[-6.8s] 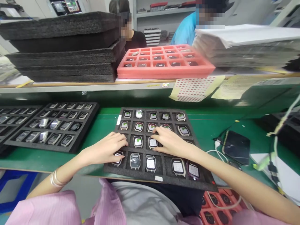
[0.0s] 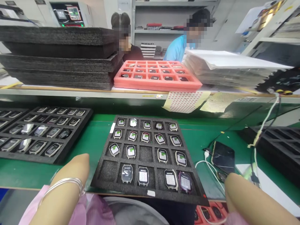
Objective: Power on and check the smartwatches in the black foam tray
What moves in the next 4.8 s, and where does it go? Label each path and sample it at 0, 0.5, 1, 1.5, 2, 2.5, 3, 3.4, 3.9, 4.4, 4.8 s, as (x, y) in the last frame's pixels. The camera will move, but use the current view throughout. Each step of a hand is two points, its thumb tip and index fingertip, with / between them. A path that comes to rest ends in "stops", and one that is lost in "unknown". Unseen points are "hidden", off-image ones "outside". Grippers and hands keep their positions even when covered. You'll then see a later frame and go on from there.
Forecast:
silver smartwatch: hidden hidden (115, 132) (142, 134) (140, 134) (134, 131) stops
silver smartwatch: hidden hidden (165, 126) (164, 130) (164, 131) (161, 130) (162, 134) (158, 134) stops

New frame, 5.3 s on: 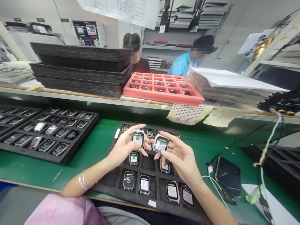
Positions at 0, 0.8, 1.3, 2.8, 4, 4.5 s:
silver smartwatch: (138, 139) (128, 155) (112, 172) (114, 175) stops
silver smartwatch: (161, 144) (150, 152) (150, 162) stops
silver smartwatch: (129, 181) (129, 181) (129, 181) (143, 131) (148, 140) (147, 141)
silver smartwatch: (145, 184) (145, 184) (142, 181) (167, 141) (174, 136) (175, 135)
left hand: (144, 142)/(146, 126) (134, 165)/(135, 140) (112, 176)/(118, 166) (149, 141)/(147, 124) (153, 144)/(156, 128) (150, 149)/(155, 129)
right hand: (162, 150)/(159, 131) (148, 159)/(146, 143) (144, 185)/(145, 179) (160, 149)/(164, 134) (168, 142)/(174, 126) (176, 141)/(175, 125)

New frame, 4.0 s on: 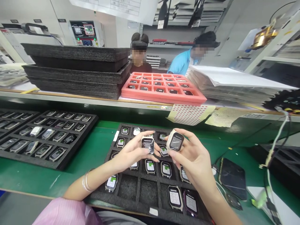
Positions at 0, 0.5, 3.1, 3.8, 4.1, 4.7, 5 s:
silver smartwatch: (147, 146) (146, 147) hidden hidden (115, 145) (147, 146) (144, 145)
silver smartwatch: (176, 142) (176, 141) hidden (171, 138) (169, 139) (169, 143) (164, 142)
left hand: (152, 150)/(156, 132) (150, 155)/(155, 133) unknown
right hand: (169, 148)/(175, 130) (177, 147)/(176, 129) unknown

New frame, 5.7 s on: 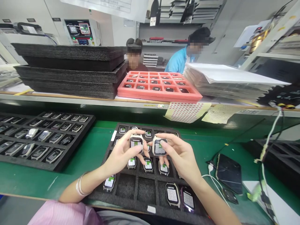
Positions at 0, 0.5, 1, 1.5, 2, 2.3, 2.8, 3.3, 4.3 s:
silver smartwatch: (136, 144) (135, 143) (129, 148) (130, 150) (124, 187) (128, 183) (137, 185) stops
silver smartwatch: (160, 146) (156, 145) (155, 151) (157, 150) (142, 191) (144, 192) stops
silver smartwatch: (172, 194) (172, 194) (172, 194) (172, 194) (172, 194) (172, 194) (176, 200) (177, 207) (159, 156)
purple smartwatch: (188, 199) (188, 199) (188, 199) (188, 199) (188, 199) (188, 199) (187, 203) (191, 211) (177, 158)
left hand: (143, 145)/(145, 132) (143, 153)/(143, 129) (139, 145)/(142, 131) (142, 157)/(142, 130) (126, 195)/(134, 175) (126, 190)/(133, 179) (170, 205)/(170, 197) (167, 203)/(179, 199) (161, 170)/(166, 148)
right hand: (161, 141)/(156, 135) (155, 152)/(154, 132) (153, 163)/(151, 137) (155, 164)/(152, 137) (145, 201)/(138, 179) (178, 199)/(172, 187) (188, 211)/(190, 200) (191, 224)/(194, 204) (177, 167)/(174, 146)

